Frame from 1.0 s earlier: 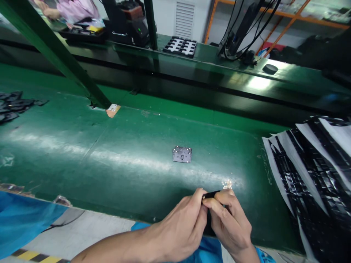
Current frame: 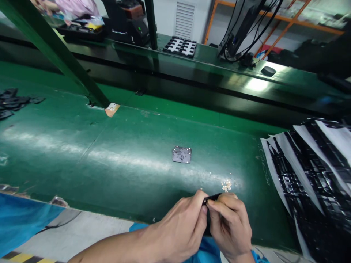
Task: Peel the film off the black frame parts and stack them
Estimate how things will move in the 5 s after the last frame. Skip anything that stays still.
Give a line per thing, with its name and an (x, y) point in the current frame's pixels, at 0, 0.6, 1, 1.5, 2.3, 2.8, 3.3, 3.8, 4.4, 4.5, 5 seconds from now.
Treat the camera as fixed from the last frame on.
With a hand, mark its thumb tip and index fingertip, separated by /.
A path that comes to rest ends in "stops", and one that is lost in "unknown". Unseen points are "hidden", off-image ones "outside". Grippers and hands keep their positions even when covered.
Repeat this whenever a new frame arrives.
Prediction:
right hand: (213, 202)/(207, 203) (212, 206)/(205, 203) (211, 206)/(204, 203) (210, 205)/(202, 206) (210, 207)/(203, 204) (209, 210)/(203, 203) (209, 207)/(201, 203) (210, 209)/(204, 204) (210, 208)/(202, 205) stops

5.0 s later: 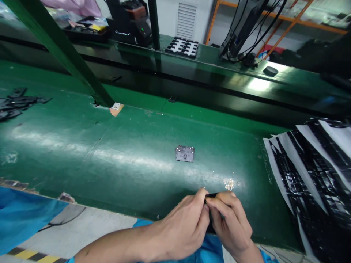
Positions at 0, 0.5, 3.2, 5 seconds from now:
black frame part: (172, 99) (172, 99) (178, 116) hidden
left hand: (208, 206)/(212, 208) (207, 205)/(209, 210) (175, 118)/(173, 120) (213, 122)/(212, 119)

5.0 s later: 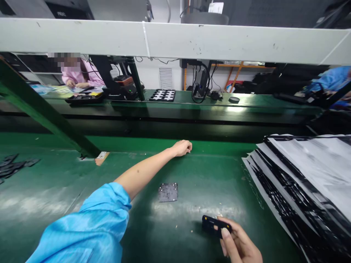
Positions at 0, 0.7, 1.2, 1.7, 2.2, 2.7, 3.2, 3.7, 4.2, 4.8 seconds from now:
black frame part: hidden hidden (228, 216) (212, 233) (196, 243) (194, 246) (190, 250) (186, 248) (185, 253) outside
left hand: (193, 152)/(192, 149) (197, 156)/(196, 154) (204, 189)/(209, 193) (198, 243)/(203, 236) (187, 245)/outside (186, 248)/outside (181, 243)/outside (176, 235)/(176, 259) (174, 236)/outside (171, 238)/outside

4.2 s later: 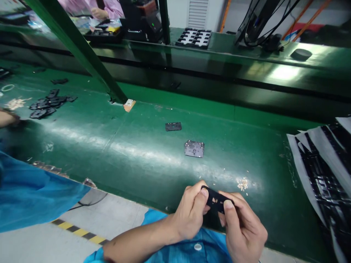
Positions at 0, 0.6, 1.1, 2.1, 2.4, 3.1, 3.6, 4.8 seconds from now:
black frame part: (216, 200) (210, 210) (213, 202) (209, 198) (209, 197) (209, 200) (207, 206) (194, 157)
left hand: (208, 186)/(203, 204) (203, 186)/(196, 204) (203, 189)/(198, 205) (200, 187)/(196, 201) (200, 185)/(196, 198) (200, 186)/(197, 204) (197, 189)/(194, 206) (193, 123)/(192, 121)
right hand: (225, 202)/(218, 196) (217, 214)/(211, 203) (218, 201)/(213, 197) (216, 191)/(210, 193) (215, 191)/(210, 192) (216, 193)/(210, 192) (214, 201)/(207, 196) unknown

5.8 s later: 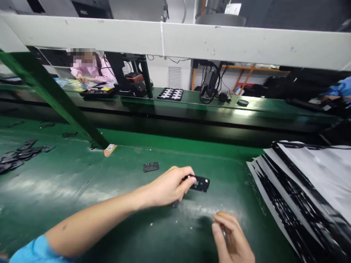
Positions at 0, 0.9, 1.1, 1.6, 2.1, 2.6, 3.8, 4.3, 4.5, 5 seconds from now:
black frame part: (199, 183) (185, 254) (186, 255) (182, 255) (178, 249) (175, 249) (177, 248) (174, 245) stops
left hand: (196, 177)/(192, 186) (182, 249)/outside (184, 248)/outside (184, 249)/outside (182, 242)/(181, 261) (181, 243)/outside (183, 243)/(182, 259) (180, 239)/(181, 250) (175, 230)/(175, 252) (175, 226)/(172, 247)
right hand: (215, 225)/(213, 223) (209, 249)/(199, 246) (211, 249)/(202, 247) (210, 248)/(199, 250) (207, 246)/(199, 244) (206, 245)/(196, 245) (207, 245)/(198, 247) (207, 249)/(204, 246) (201, 246)/(198, 249) (197, 250)/(192, 258)

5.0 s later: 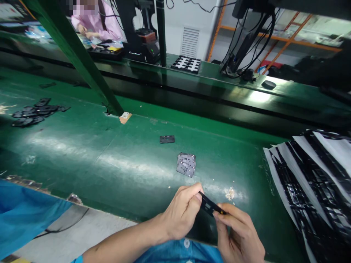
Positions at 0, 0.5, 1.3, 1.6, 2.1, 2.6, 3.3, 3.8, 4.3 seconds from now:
black frame part: (211, 205) (213, 206) (222, 201) (227, 201) (221, 199) (223, 202) (223, 200) (224, 204) (226, 208)
left hand: (200, 192)/(197, 207) (202, 194)/(200, 207) (216, 194)/(217, 201) (206, 190)/(208, 196) (190, 167)/(189, 173) (197, 170)/(197, 174) (222, 199)/(215, 210) (226, 209)/(221, 214) (222, 208)/(215, 218)
right hand: (219, 213)/(217, 218) (221, 214)/(220, 217) (230, 208)/(234, 208) (235, 206)/(240, 207) (230, 202)/(232, 204) (233, 204)/(234, 205) (236, 210)/(242, 202) (235, 205)/(233, 199) (236, 206)/(233, 207)

